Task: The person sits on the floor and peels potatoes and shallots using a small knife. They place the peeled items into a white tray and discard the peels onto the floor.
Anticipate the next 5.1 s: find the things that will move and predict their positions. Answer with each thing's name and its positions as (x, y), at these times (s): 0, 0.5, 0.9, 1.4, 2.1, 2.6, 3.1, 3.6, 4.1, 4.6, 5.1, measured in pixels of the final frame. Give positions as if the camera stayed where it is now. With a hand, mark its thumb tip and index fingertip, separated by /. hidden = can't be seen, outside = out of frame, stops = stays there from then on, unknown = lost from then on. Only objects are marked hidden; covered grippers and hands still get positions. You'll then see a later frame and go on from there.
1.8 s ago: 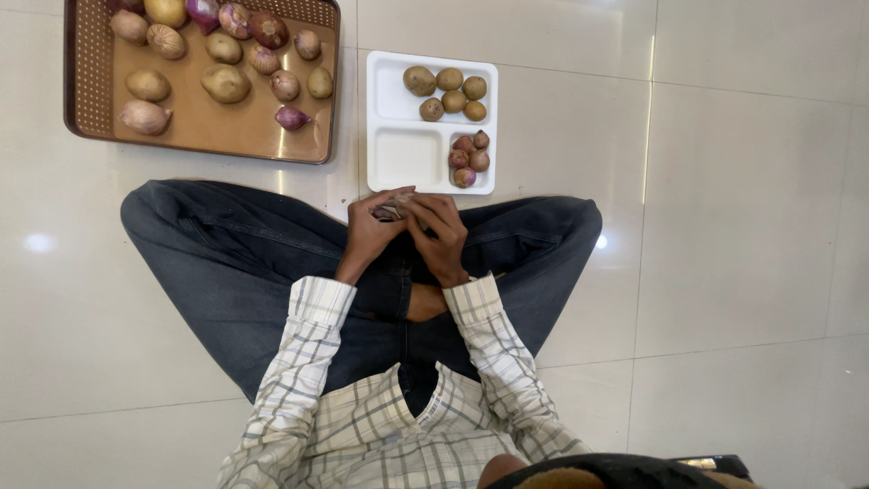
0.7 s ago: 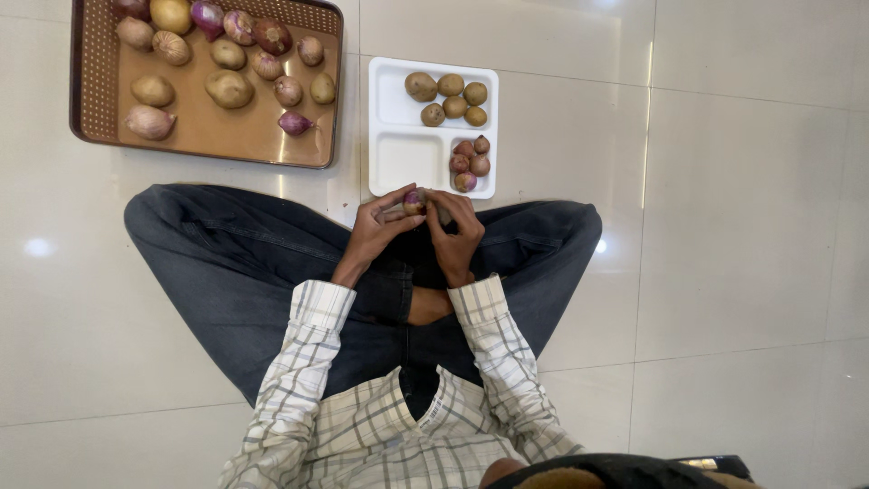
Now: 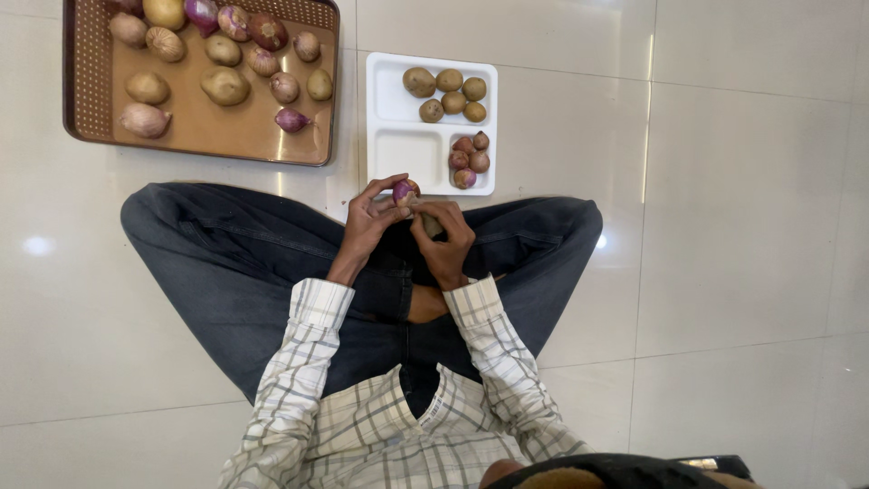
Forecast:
small purple shallot: (405, 193) (408, 197) (405, 192) (406, 199) (422, 203) (412, 202) (414, 206) (410, 195) (410, 202) (407, 193) (408, 193)
small flat grey scraping tool: (430, 223) (435, 210) (425, 226) (427, 221) (447, 199) (430, 200) (431, 202) (429, 201) (428, 201) (428, 197) (440, 199)
left hand: (412, 213)/(408, 177) (408, 208)/(405, 185) (405, 204)/(399, 184) (411, 217)/(405, 178) (421, 218)/(414, 178) (418, 210)/(419, 181) (413, 206)/(417, 184) (409, 202)/(415, 179) (409, 205)/(416, 181) (405, 197)/(413, 175) (401, 194)/(410, 173)
right hand: (416, 210)/(420, 201) (426, 201)/(427, 183) (409, 212)/(408, 200) (412, 211)/(413, 198) (439, 196)/(441, 184) (423, 196)/(423, 182) (423, 200)/(424, 185) (412, 209)/(413, 196) (424, 197)/(426, 184) (426, 197)/(428, 186) (442, 195)/(439, 187)

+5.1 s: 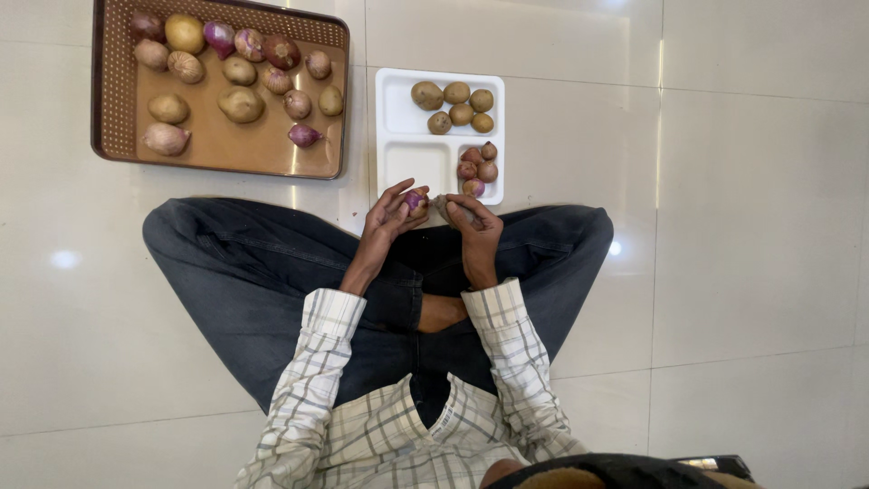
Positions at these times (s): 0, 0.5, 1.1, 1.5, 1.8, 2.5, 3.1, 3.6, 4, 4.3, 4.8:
left hand: (408, 204)/(417, 183) (418, 212)/(421, 185) (411, 209)/(418, 184) (416, 212)/(419, 184) (415, 211)/(414, 184) (414, 215)/(406, 192) (416, 216)/(407, 195) (419, 219)/(417, 188) (423, 228)/(418, 192) stops
right hand: (449, 205)/(446, 196) (444, 203)/(443, 193) (439, 205)/(439, 195) (437, 204)/(440, 192) (428, 212)/(432, 194) (419, 220)/(420, 205) (429, 211)/(434, 196) (440, 208)/(444, 194) (430, 212)/(432, 199) (431, 210)/(435, 198) (438, 206)/(437, 195)

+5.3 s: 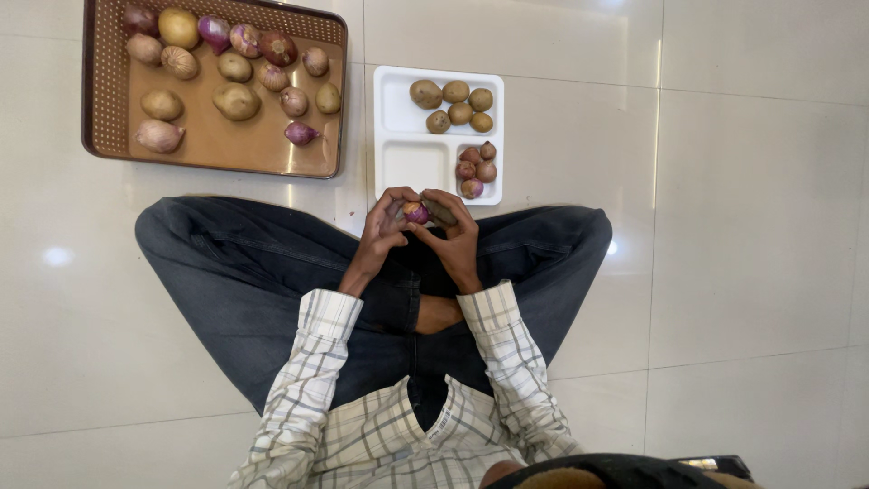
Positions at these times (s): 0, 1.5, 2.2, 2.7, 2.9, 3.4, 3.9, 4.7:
left hand: (410, 235)/(412, 200) (418, 211)/(414, 197) (416, 208)/(416, 197) (417, 214)/(415, 198) (414, 218)/(413, 198) (384, 229)/(393, 217) (407, 219)/(406, 202) (407, 221)/(410, 206)

